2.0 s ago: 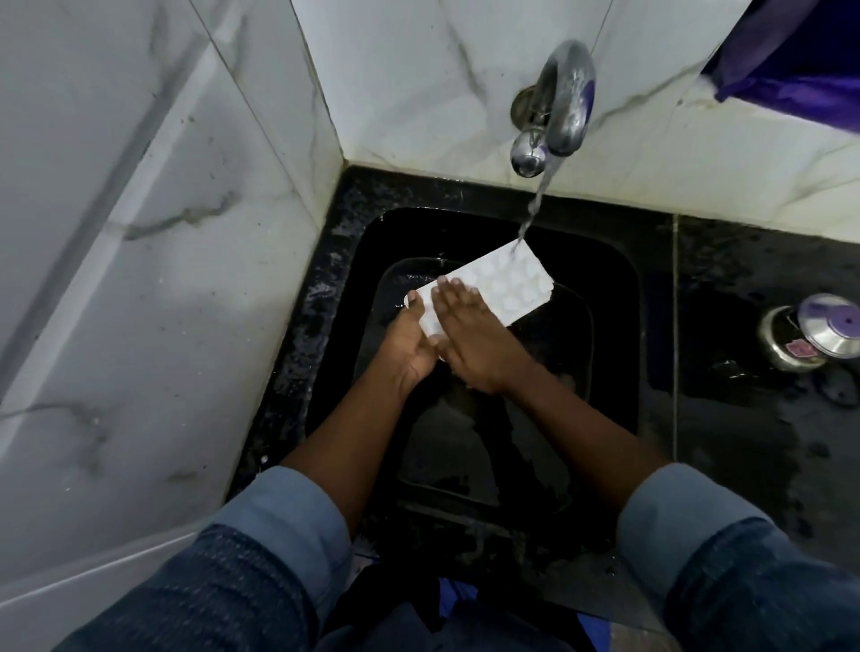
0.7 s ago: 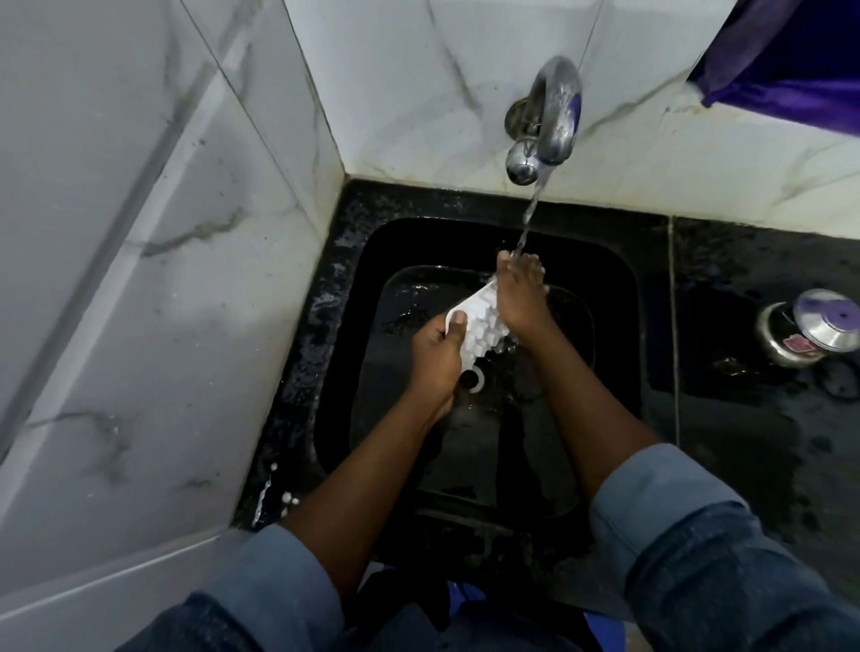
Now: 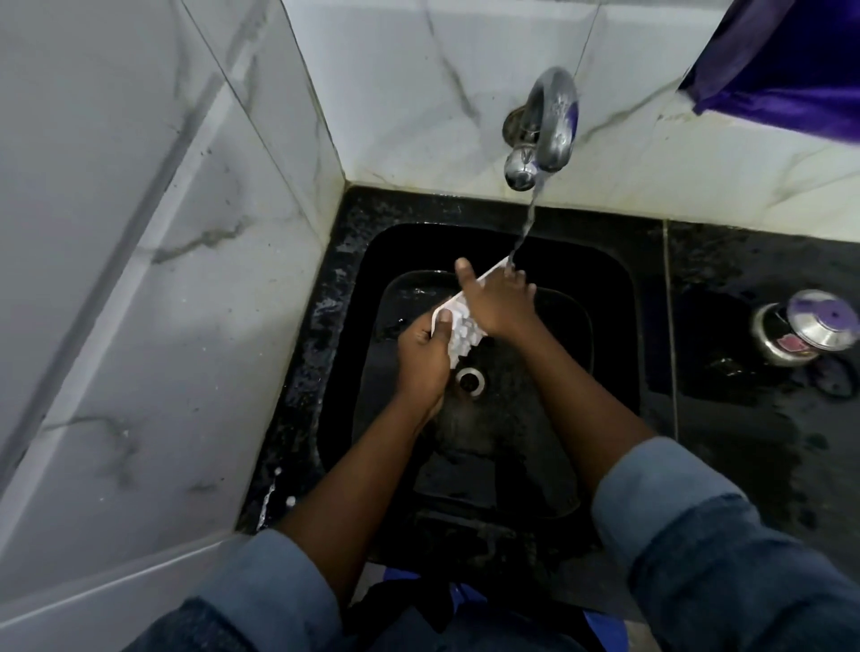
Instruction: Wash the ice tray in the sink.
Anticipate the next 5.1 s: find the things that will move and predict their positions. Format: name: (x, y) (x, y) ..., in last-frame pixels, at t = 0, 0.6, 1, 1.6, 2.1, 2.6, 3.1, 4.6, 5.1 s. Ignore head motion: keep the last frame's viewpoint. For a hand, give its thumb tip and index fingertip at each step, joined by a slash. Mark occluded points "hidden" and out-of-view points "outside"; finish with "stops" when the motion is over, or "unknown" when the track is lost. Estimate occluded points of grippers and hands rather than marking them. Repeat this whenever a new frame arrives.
white plastic ice tray: (477, 309) (483, 284) (489, 291) (543, 288) (501, 294) (474, 296) (477, 296) (505, 318) (499, 302)
left hand: (444, 315)/(458, 312) (469, 302)/(486, 301) (521, 291)/(522, 274) (497, 235)/(485, 265) (413, 252)/(479, 269) (391, 274)/(456, 289) (402, 274)/(453, 296) (441, 279)/(473, 303) (415, 287)/(457, 291)
right hand: (459, 263)/(503, 269) (455, 282)/(451, 305) (545, 272)/(542, 277) (609, 251)/(607, 283) (507, 263)/(545, 251) (469, 284)/(502, 251) (451, 283)/(490, 254) (479, 283)/(481, 286) (429, 346)/(440, 294)

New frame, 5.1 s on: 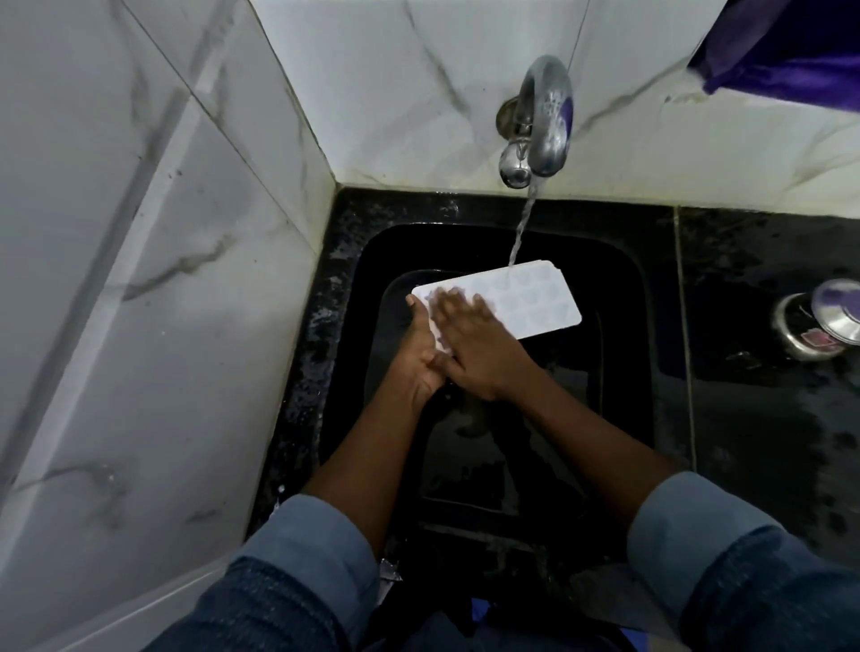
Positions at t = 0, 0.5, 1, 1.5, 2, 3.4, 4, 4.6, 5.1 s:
white plastic ice tray: (500, 304) (493, 298) (491, 296) (486, 295) (469, 306) (500, 289) (519, 295) (530, 269) (552, 229)
left hand: (411, 293)/(456, 294) (412, 290)/(463, 295) (419, 274)/(463, 290) (404, 279)/(459, 286) (382, 297)/(431, 297) (387, 278)/(414, 293) (377, 270)/(394, 267) (353, 274)/(363, 247) (338, 286)/(323, 242)
right hand: (429, 355)/(439, 298) (430, 325)/(452, 286) (463, 278)/(506, 253) (481, 301)/(503, 265) (536, 161)/(526, 165) (597, 239)/(590, 244) (652, 257)/(653, 267) (689, 251)/(702, 221) (765, 221)/(801, 176)

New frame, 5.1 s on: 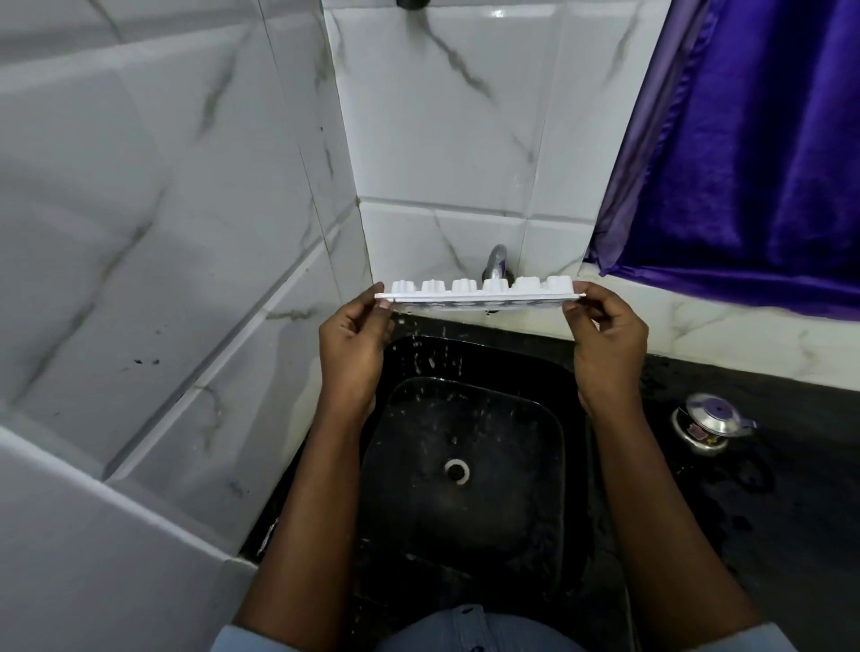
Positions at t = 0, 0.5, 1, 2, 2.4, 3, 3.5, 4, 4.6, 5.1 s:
white plastic ice tray: (480, 293) (477, 316) (466, 323) (480, 393) (478, 387) (479, 401) (480, 404) (480, 404) (463, 409) (471, 414)
left hand: (385, 307)/(383, 289) (379, 335)/(392, 317) (377, 333)/(388, 328) (349, 356)/(394, 375) (355, 360)/(395, 381) (354, 363)/(393, 385) (357, 365)/(393, 389) (380, 368)/(402, 390) (400, 413)/(401, 405) (408, 424)/(411, 411)
right hand: (568, 301)/(574, 282) (567, 324)/(563, 306) (561, 337)/(551, 318) (537, 369)/(536, 367) (537, 370)/(534, 370) (537, 376)/(533, 373) (537, 375)/(535, 373) (538, 379)/(535, 377) (552, 319)/(530, 341) (537, 357)/(513, 376)

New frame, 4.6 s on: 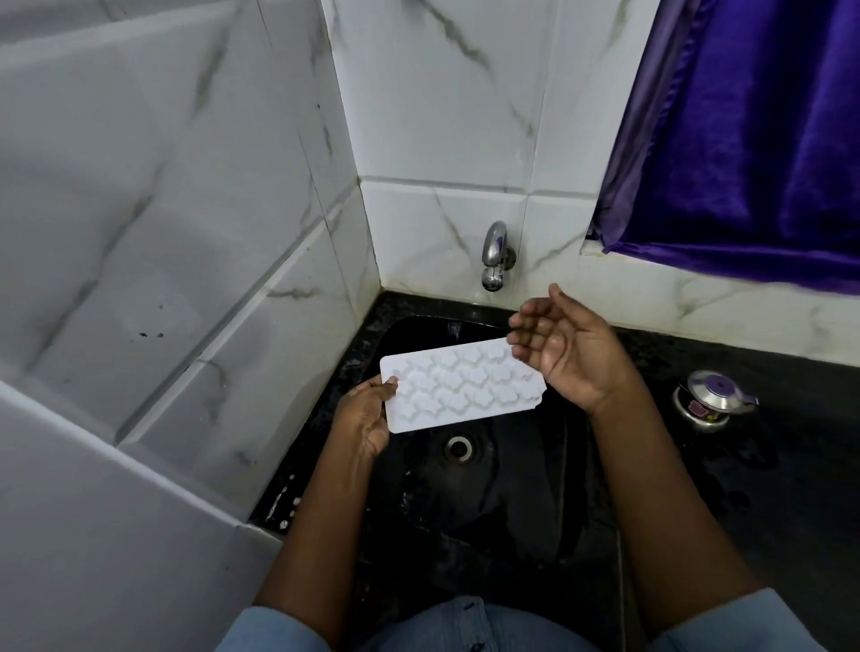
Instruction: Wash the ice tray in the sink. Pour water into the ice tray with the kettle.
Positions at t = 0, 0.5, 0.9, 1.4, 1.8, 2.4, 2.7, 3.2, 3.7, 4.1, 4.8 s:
white plastic ice tray: (461, 384) (469, 390) (473, 395) (477, 373) (499, 378) (545, 406) (603, 421) (637, 429) (643, 445) (630, 441) (612, 442)
small steel kettle with lid: (708, 401) (708, 401) (708, 401) (708, 401) (708, 401) (708, 401) (708, 401) (717, 397) (718, 400) (763, 388) (765, 399)
left hand: (399, 388)/(400, 381) (407, 398)/(410, 387) (411, 405)/(413, 394) (409, 362)/(419, 356) (430, 363)/(439, 365) (477, 364)/(508, 380) (527, 377)/(561, 395) (559, 381)/(593, 400) (567, 393)/(602, 416) (548, 393)/(593, 413) (522, 390)/(574, 409)
right hand: (545, 293)/(523, 315) (532, 332)/(508, 351) (539, 351)/(518, 374) (557, 331)/(532, 354) (582, 398)/(579, 362) (716, 385)/(710, 381) (809, 378)/(795, 404) (738, 379)/(750, 411) (736, 383)/(745, 419) (784, 373)/(789, 391) (774, 355)/(773, 380)

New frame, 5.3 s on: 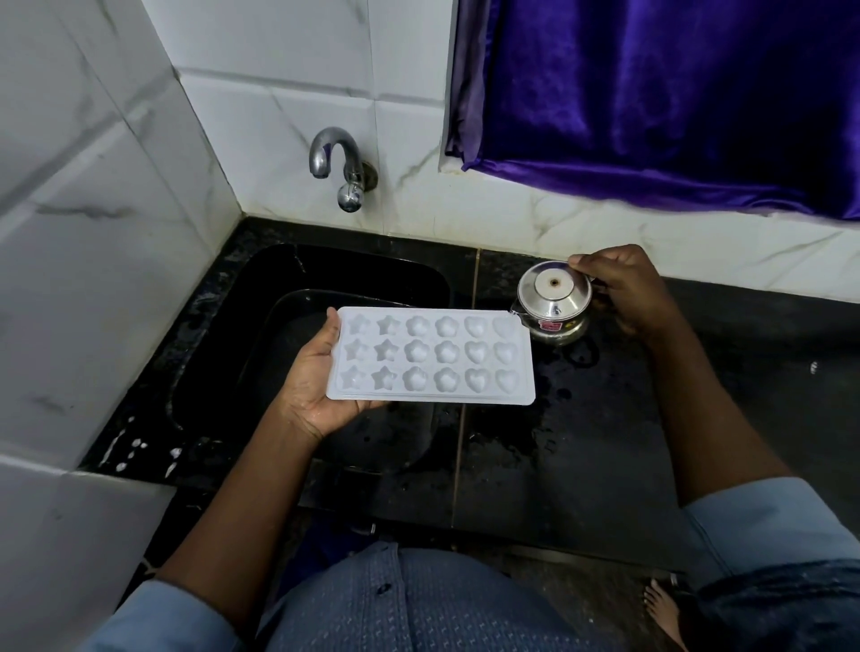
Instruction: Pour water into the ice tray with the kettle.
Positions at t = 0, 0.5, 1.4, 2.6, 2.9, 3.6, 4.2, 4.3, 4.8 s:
small steel kettle with lid: (554, 301) (552, 301) (546, 281) (537, 273) (522, 270) (513, 271) (506, 272) (502, 273) (479, 273)
left hand: (338, 309)/(398, 326) (337, 309)/(399, 326) (352, 308)/(411, 328) stops
right hand: (571, 259)/(576, 283) (569, 258)/(573, 281) (557, 233)/(572, 263) (547, 221)/(557, 255) (530, 221)/(544, 253) (523, 220)/(540, 251) (515, 220)/(521, 252) (511, 221)/(518, 249) (492, 222)/(494, 245)

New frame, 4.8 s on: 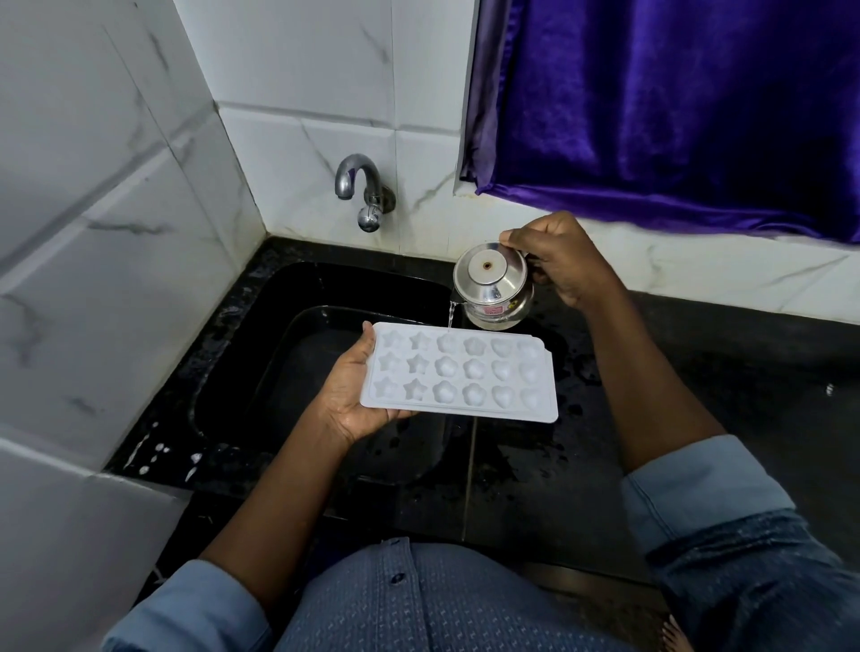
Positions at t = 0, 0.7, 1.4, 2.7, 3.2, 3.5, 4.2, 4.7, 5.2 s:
small steel kettle with lid: (493, 285) (492, 286) (474, 282) (447, 279) (438, 279) (440, 282) (445, 277) (432, 286) (433, 287)
right hand: (505, 239)/(508, 260) (504, 240)/(508, 259) (485, 235)/(487, 257) (448, 227)/(462, 258) (435, 231)/(461, 260) (434, 232)/(456, 258) (442, 232)/(473, 257) (428, 240)/(454, 264) (428, 240)/(453, 264)

